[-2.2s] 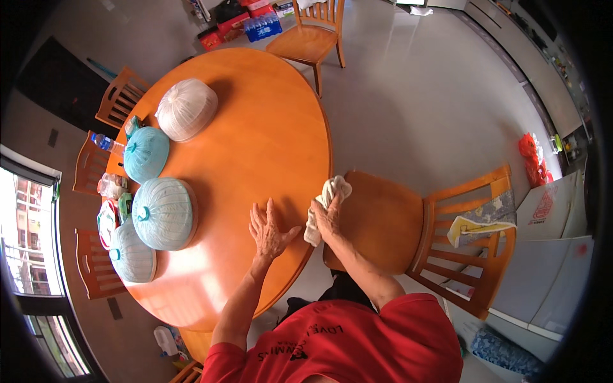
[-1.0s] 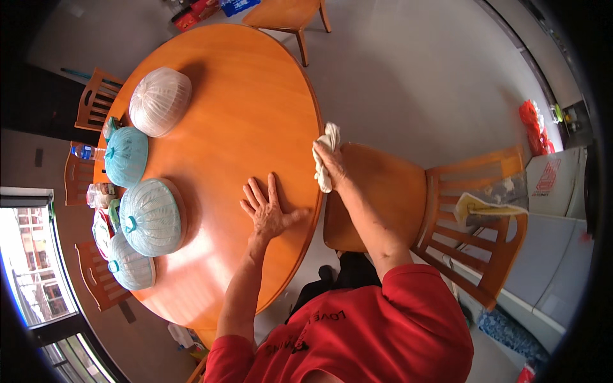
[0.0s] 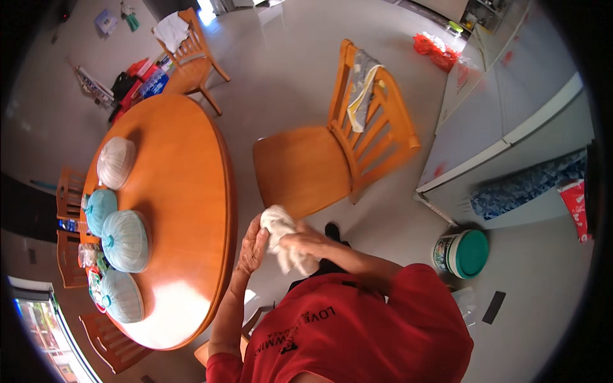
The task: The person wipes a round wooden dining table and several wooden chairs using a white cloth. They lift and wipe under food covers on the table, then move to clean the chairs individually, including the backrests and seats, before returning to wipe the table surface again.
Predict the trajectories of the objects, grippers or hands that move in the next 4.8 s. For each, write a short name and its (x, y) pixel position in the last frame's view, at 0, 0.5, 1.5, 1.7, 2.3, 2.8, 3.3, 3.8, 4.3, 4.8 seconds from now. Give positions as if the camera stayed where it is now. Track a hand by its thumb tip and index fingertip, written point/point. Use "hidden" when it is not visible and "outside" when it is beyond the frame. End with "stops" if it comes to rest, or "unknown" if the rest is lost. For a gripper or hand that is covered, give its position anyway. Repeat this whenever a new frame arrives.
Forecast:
white cloth: (284, 237) (395, 126) (391, 121) (384, 95) (401, 95) (351, 77) (360, 86) (370, 84) (378, 103) (367, 79)
gray and yellow towel: (362, 90) (362, 90) (362, 90) (362, 90) (355, 74) (318, 80) (302, 126) (219, 169) (191, 204) (194, 197)
left hand: (262, 230)/(265, 221) (371, 169)/(361, 156) (378, 122)/(384, 124) (394, 124)/(382, 124) (358, 70)/(350, 77) (297, 85)/(300, 90) (273, 129)/(277, 136) (190, 171)/(193, 168) (159, 213)/(151, 224) (303, 137)/(303, 138)
right hand: (284, 241)/(279, 231) (390, 130)/(391, 110) (391, 140)/(391, 126) (385, 113)/(382, 96) (402, 98)/(398, 88) (363, 87)/(352, 76) (368, 94)/(366, 92) (381, 97)/(371, 92) (397, 121)/(386, 116) (368, 89)/(358, 82)

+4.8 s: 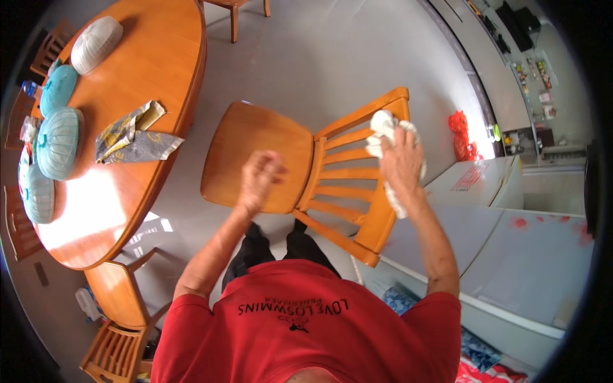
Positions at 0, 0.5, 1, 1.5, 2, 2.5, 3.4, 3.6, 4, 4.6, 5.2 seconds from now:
white cloth: (391, 146) (371, 169) (345, 145) (318, 165) (375, 148) (322, 156) (379, 180) (362, 195) (310, 188) (360, 206) (390, 102)
wooden slat-back chair: (309, 175) (313, 170) (313, 165) (312, 165) (311, 165) (311, 167) (312, 171) (309, 170) (311, 172) (314, 170) (313, 162)
left hand: (276, 158)/(277, 155) (377, 166)/(369, 148) (350, 144)/(344, 131) (318, 162)/(309, 158) (384, 163)/(376, 140) (327, 166)/(318, 155) (363, 200)/(371, 184) (350, 212)/(355, 196) (308, 206)/(308, 190) (349, 226)/(351, 208) (387, 112)/(381, 96)
right hand: (382, 156)/(380, 141) (397, 165)/(409, 139) (401, 167)/(413, 144) (404, 171)/(412, 149) (402, 168)/(411, 147) (405, 168)/(414, 148) (405, 164)/(410, 141) (406, 166)/(411, 143) (405, 165)/(411, 143) (395, 167)/(405, 141) (402, 172)/(414, 149)

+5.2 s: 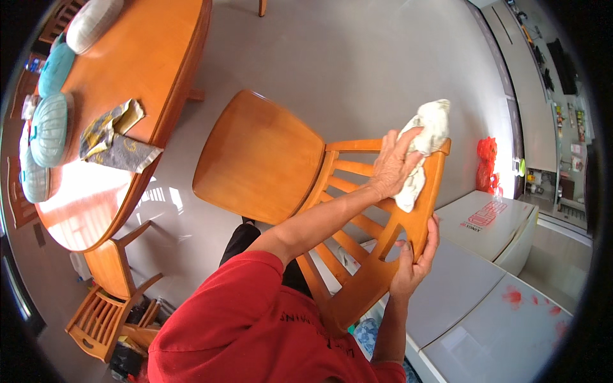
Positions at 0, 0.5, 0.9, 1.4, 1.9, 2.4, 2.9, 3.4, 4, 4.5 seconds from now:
white cloth: (423, 144) (338, 141) (319, 180) (308, 164) (277, 115) (271, 124) (244, 127) (215, 174) (242, 143) (301, 132)
wooden slat-back chair: (316, 184) (317, 172) (315, 174) (308, 170) (309, 168) (305, 170) (302, 174) (296, 182) (301, 178) (307, 175)
left hand: (416, 155)/(414, 131) (341, 151)/(337, 140) (318, 198)/(316, 181) (310, 186)/(323, 172) (277, 124)/(273, 106) (274, 144)/(271, 124) (242, 148)/(239, 128) (223, 194)/(214, 178) (248, 157)/(241, 140) (307, 152)/(311, 134)
right hand: (409, 242)/(433, 218) (406, 257)/(431, 228) (408, 256)/(432, 227) (415, 257)/(440, 233) (415, 248)/(450, 236) (419, 249)/(452, 236) (420, 247)/(450, 232) (421, 244)/(448, 221) (426, 241)/(448, 222) (427, 251)/(452, 236)

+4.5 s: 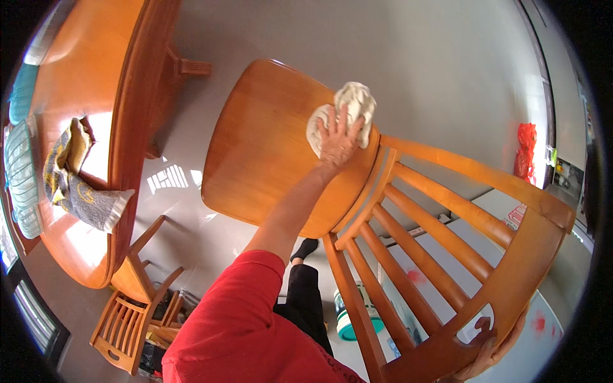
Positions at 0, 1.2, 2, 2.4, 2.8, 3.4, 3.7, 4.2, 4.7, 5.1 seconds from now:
white cloth: (346, 115) (231, 173) (300, 86) (341, 183) (294, 214) (237, 187) (245, 198) (237, 145) (300, 188) (273, 222)
wooden slat-back chair: (364, 191) (352, 207) (364, 187) (362, 193) (359, 207) (357, 217) (356, 212) (358, 201) (360, 197) (355, 209)
left hand: (354, 142)/(359, 118) (239, 189)/(222, 177) (312, 109)/(319, 85) (339, 202)/(359, 196) (285, 226)/(301, 221) (248, 187)/(237, 189) (254, 202)/(240, 199) (243, 161)/(235, 138) (302, 210)/(315, 200) (277, 242)/(284, 231)
right hand: (501, 333)/(525, 308) (508, 323)/(535, 294) (497, 334)/(522, 312) (497, 333)/(525, 310) (503, 324)/(531, 294) (504, 312)/(532, 283) (506, 311)/(533, 284) (499, 322)/(527, 291) (502, 316)/(526, 293) (505, 306)/(530, 279)

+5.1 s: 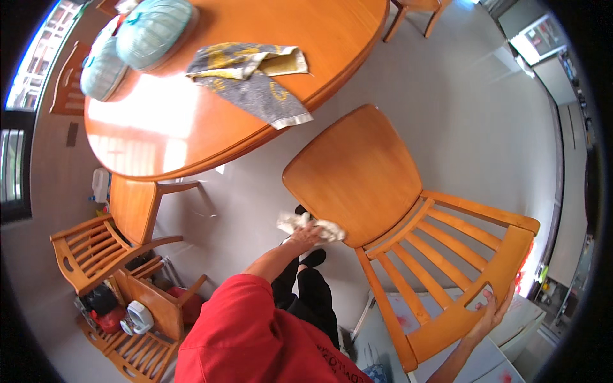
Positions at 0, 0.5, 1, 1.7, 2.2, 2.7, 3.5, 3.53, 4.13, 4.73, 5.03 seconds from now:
white cloth: (312, 227) (251, 242) (208, 219) (202, 186) (280, 156) (331, 183) (324, 292) (329, 292) (346, 312) (275, 287) (210, 266)
gray and yellow towel: (251, 79) (251, 79) (245, 68) (247, 77) (309, 78) (476, 204) (225, 291) stops
wooden slat-back chair: (397, 226) (391, 231) (391, 231) (391, 231) (391, 231) (391, 231) (391, 231) (393, 233) (387, 226) (352, 235) (266, 217)
left hand: (308, 245)/(317, 238) (262, 234)/(259, 226) (217, 205)/(220, 188) (202, 146)/(193, 124) (286, 121)/(277, 95) (353, 140)/(352, 129) (366, 275)/(353, 287) (367, 272)/(355, 288) (370, 284)/(371, 290) (299, 271)/(308, 272) (217, 234)/(224, 237)
right hand: (497, 295)/(513, 281) (487, 271)/(500, 253) (254, 86)/(250, 65) (252, 57)/(253, 57) outside unknown

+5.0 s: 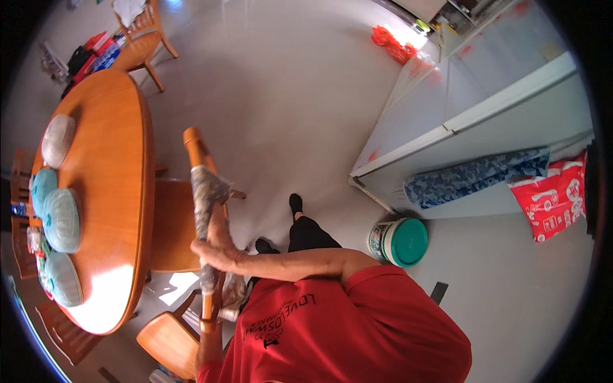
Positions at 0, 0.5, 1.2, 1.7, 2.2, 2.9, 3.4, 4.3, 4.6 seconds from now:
white cloth: (231, 297) (177, 331) (225, 113) (202, 84) (173, 66) (149, 103) (115, 134) (80, 173) (98, 169)
left hand: (205, 275)/(213, 273) (153, 327)/(157, 325) (189, 122)/(194, 122) (168, 120)/(174, 118) (154, 81)/(150, 87) (127, 119)/(121, 126) (117, 168)/(113, 183) (130, 176)/(123, 195) (124, 173)/(119, 195)
right hand: (194, 242)/(212, 199) (239, 214)/(235, 198) (244, 102)/(237, 108) (222, 42)/(214, 46) (199, 53)/(201, 75) (161, 86)/(162, 89) (114, 129)/(101, 125) (78, 189)/(71, 192) (107, 173)/(99, 184)

